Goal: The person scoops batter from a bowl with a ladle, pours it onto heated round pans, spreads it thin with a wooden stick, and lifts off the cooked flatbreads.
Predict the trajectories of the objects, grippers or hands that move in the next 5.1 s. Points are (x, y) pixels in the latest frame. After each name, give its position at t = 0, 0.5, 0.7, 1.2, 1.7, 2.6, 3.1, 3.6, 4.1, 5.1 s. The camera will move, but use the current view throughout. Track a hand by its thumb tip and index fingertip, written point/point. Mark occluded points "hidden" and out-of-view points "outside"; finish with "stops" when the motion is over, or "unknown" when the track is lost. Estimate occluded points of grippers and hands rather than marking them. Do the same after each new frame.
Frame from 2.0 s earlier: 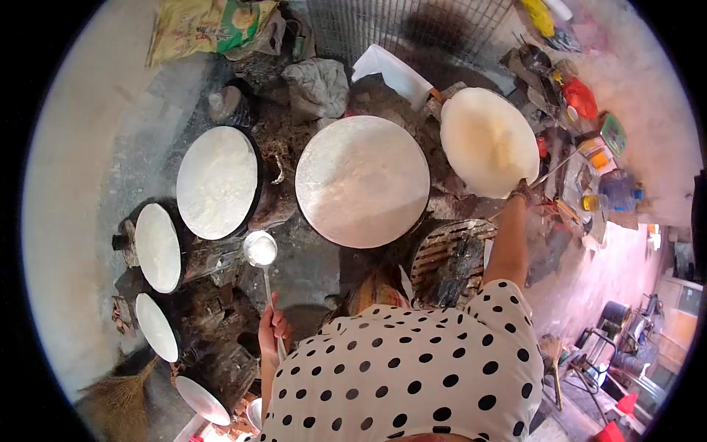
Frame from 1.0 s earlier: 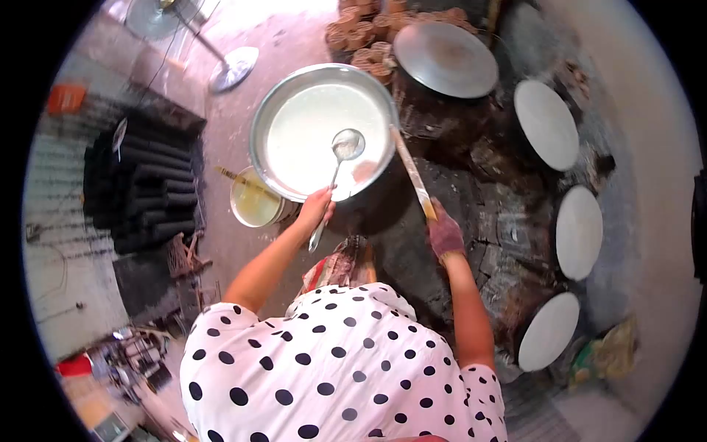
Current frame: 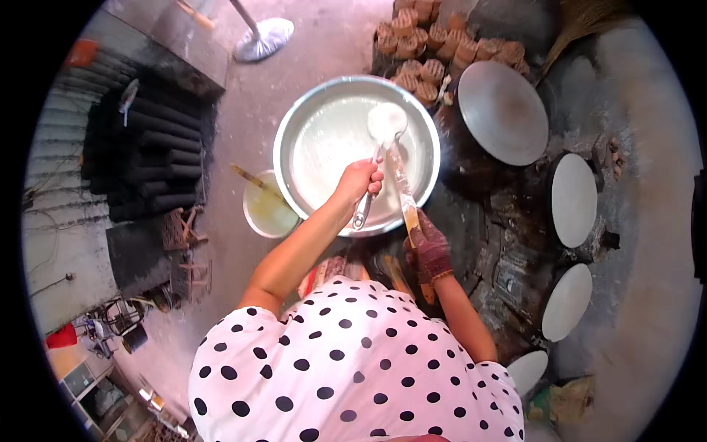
metal ladle: (377, 158) (308, 83) (348, 146) (514, 113) (545, 118) (476, 73) (346, 186) (334, 199) (337, 201) (353, 215)
flat wooden spreading stick: (409, 210) (464, 143) (425, 183) (519, 197) (562, 163) (531, 135) (529, 115) (525, 111) (516, 111) (524, 111)
left hand: (376, 167)/(384, 164) (293, 118)/(315, 103) (333, 150)/(349, 147) (503, 126)/(509, 126) (543, 125)/(542, 126) (470, 95)/(469, 76) (352, 196)/(354, 197) (340, 205)/(341, 205) (344, 208)/(344, 207) (357, 222)/(359, 220)
right hand: (413, 232)/(414, 213) (478, 202)/(472, 192) (449, 218)/(450, 201) (519, 247)/(528, 234) (562, 196)/(568, 187) (524, 145)/(525, 146) (526, 132)/(528, 130) (524, 132)/(527, 127) (520, 135)/(523, 127) (531, 135)/(532, 124)

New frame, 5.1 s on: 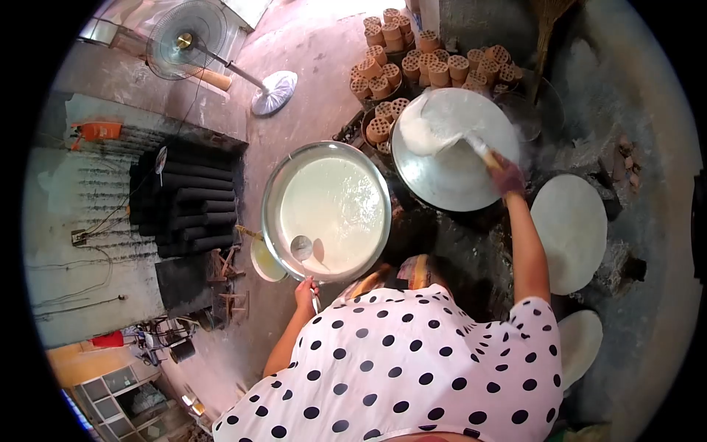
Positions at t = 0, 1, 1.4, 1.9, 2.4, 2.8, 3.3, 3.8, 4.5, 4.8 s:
metal ladle: (307, 272) (313, 270) (305, 264) (287, 265) (295, 260) (312, 252) (347, 246) (351, 245) (401, 204) (431, 182)
flat wooden spreading stick: (473, 141) (465, 187) (416, 187) (405, 196) (405, 213) (488, 216) (509, 194) (467, 184) (480, 192) (459, 184)
left hand: (310, 278)/(313, 276) (318, 277)/(322, 276) (307, 274)/(312, 273) (287, 279)/(293, 276) (294, 271)/(300, 269) (313, 264)/(319, 261) (347, 263)/(353, 258) (348, 266)/(355, 259) (397, 215)/(403, 218) (431, 188)/(434, 193)
right hand: (485, 170)/(488, 155) (492, 203)/(488, 186) (416, 210)/(419, 215) (404, 210)/(402, 218) (415, 230)/(409, 239) (478, 236)/(473, 244) (507, 205)/(504, 212) (471, 209)/(475, 200) (487, 224)/(490, 213) (459, 218)/(463, 207)

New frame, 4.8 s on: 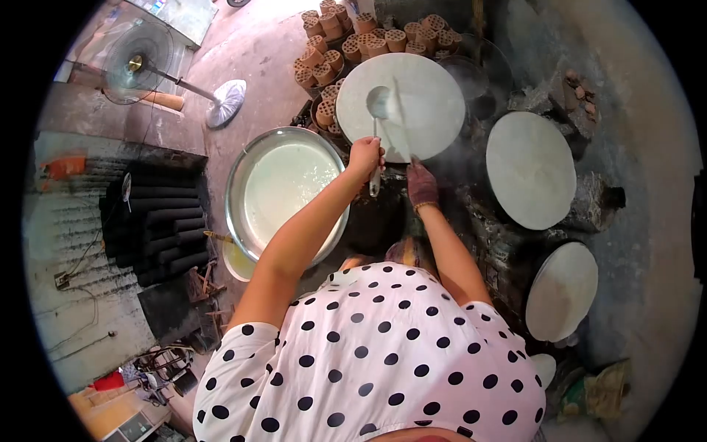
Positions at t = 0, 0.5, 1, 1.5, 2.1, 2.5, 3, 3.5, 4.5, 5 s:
metal ladle: (376, 133) (334, 165) (331, 204) (425, 211) (486, 244) (480, 268) (452, 373) (397, 409) (272, 255) (284, 226)
flat wooden spreading stick: (407, 135) (437, 157) (440, 149) (526, 238) (589, 324) outside outside (359, 431) (323, 297) (301, 255)
thin round white flatbread: (561, 292) (561, 292) (561, 292) (561, 292) (570, 315) outside outside (327, 428) stops
left hand: (377, 138)/(381, 144) (326, 172)/(340, 167) (322, 222)/(333, 217) (399, 240)/(412, 229) (461, 251)/(469, 249) (462, 263)/(467, 267) (445, 364)/(445, 366) (389, 406)/(391, 403) (261, 262)/(269, 260) (280, 234)/(283, 236)
right hand: (414, 168)/(415, 157) (433, 171)/(435, 165) (435, 159)/(440, 153) (511, 268)/(515, 272) (578, 324)/(574, 327) outside outside (340, 426)/(340, 425) (318, 320)/(329, 311) (308, 277)/(312, 264)

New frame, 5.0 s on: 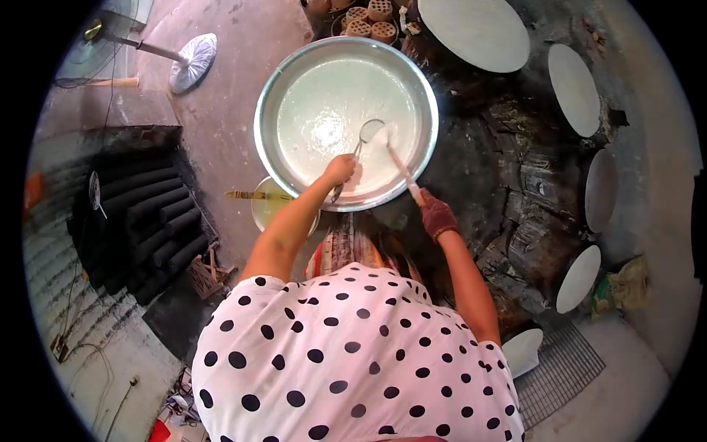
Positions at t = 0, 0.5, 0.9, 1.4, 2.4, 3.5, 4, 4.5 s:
metal ladle: (358, 151) (388, 80) (361, 84) (559, 130) (616, 210) hidden hidden (696, 226)
flat wooden spreading stick: (407, 177) (425, 156) (458, 151) (549, 172) (601, 240) (600, 212) stops
left hand: (354, 163)/(356, 166) (386, 105)/(397, 101) (348, 92)/(366, 89) (554, 146)/(554, 142) (613, 208)/(612, 207) (693, 204)/(691, 209) (694, 261)/(689, 277) (694, 269)/(691, 278)
right hand: (424, 201)/(423, 184) (434, 197)/(436, 169) (462, 180)/(473, 161) (541, 214)/(551, 205) (590, 250)/(593, 252) (593, 212)/(592, 214) (600, 215)/(599, 217) (600, 218)/(597, 217)

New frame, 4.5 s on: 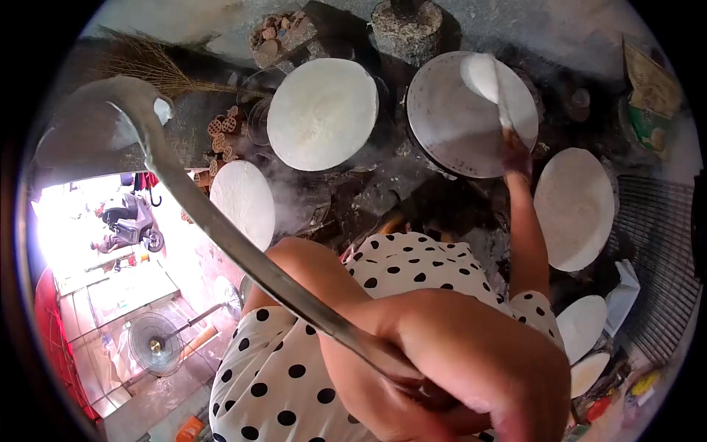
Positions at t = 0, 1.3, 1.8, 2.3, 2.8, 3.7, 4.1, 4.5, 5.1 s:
metal ladle: (215, 227) (291, 196) (313, 198) (319, 223) (320, 211) (315, 231) (341, 213) (370, 201) (370, 197)
flat wooden spreading stick: (504, 116) (482, 109) (483, 128) (498, 119) (458, 146) (482, 182) (482, 183) (473, 186) (518, 174)
left hand: outside (309, 208)/(318, 210) (331, 214)/(340, 217) (337, 237)/(345, 240) (331, 235)/(335, 226) (314, 253)/(324, 250) (335, 239)/(345, 237) (360, 229)/(368, 228) (359, 219)/(364, 223)
right hand: (509, 136)/(513, 130) (501, 135)/(505, 120) (512, 140)/(506, 123) (520, 141)/(514, 123) (462, 179)/(459, 176) (471, 193)/(466, 202) (480, 205)/(475, 212) (482, 207)/(477, 211) (500, 190)/(507, 182)

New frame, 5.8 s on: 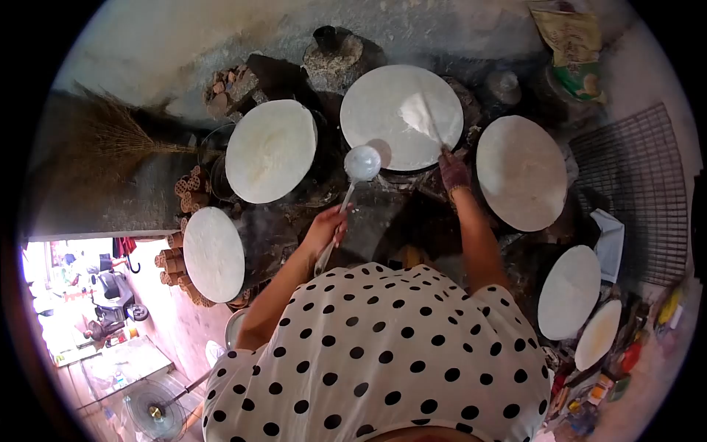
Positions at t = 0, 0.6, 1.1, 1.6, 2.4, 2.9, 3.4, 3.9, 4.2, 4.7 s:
metal ladle: (348, 198) (373, 142) (317, 190) (238, 275) (233, 267) (236, 283) (332, 291) (471, 354) (478, 377) (345, 403)
flat wooden spreading stick: (437, 135) (405, 135) (436, 187) (369, 121) (254, 118) (314, 101) (565, 369) (495, 436) (492, 424) (434, 351)
thin round white flatbread: (271, 151) (271, 151) (271, 151) (271, 151) (260, 153) (272, 162) (527, 330) (525, 401) (522, 400) (510, 423)
left hand: (345, 212)/(352, 208) (373, 144)/(381, 143) (311, 214)/(324, 203) (244, 295)/(250, 281) (237, 282)/(242, 272) (242, 299)/(245, 287) (316, 305)/(328, 297) (455, 364)/(462, 358) (464, 386)/(471, 380) (344, 403)/(348, 401)
right hand: (443, 159)/(444, 151) (420, 169)/(423, 158) (437, 207)/(447, 200) (386, 143)/(392, 129) (272, 106)/(278, 98) (318, 127)/(330, 127) (539, 363)/(535, 363) (498, 423)/(494, 424) (491, 419)/(487, 417) (438, 378)/(438, 375)

